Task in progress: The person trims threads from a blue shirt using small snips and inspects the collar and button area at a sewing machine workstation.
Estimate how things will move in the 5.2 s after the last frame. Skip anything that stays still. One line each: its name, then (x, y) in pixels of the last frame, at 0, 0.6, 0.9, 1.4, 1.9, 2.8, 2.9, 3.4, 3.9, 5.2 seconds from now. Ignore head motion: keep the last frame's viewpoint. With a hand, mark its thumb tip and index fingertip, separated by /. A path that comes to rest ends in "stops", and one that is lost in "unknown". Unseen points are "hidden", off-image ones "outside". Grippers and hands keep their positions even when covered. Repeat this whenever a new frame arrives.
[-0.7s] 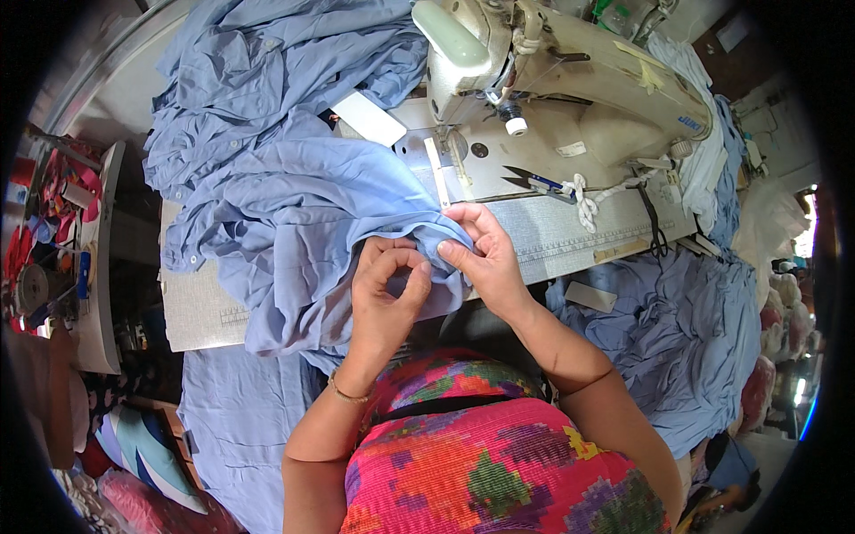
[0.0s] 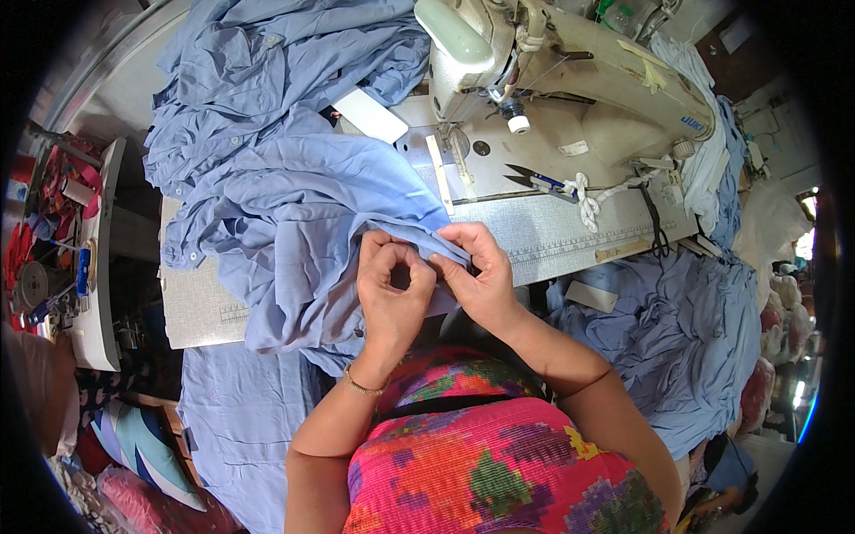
left hand: (420, 263)/(414, 267) (411, 270)/(409, 268) (429, 272)/(422, 266) (418, 269)/(412, 268) (421, 273)/(415, 268) (422, 284)/(418, 283) (417, 282)/(413, 280) (422, 271)/(418, 261) (413, 286)/(414, 286) (424, 267)/(434, 269)
right hand: (433, 260)/(439, 235) (446, 248)/(451, 219) (441, 252)/(444, 222) (434, 263)/(437, 240) (443, 250)/(444, 222) (437, 249)/(439, 222) (439, 247)/(441, 221) (435, 254)/(436, 228) (429, 261)/(426, 230) (456, 243)/(449, 217)

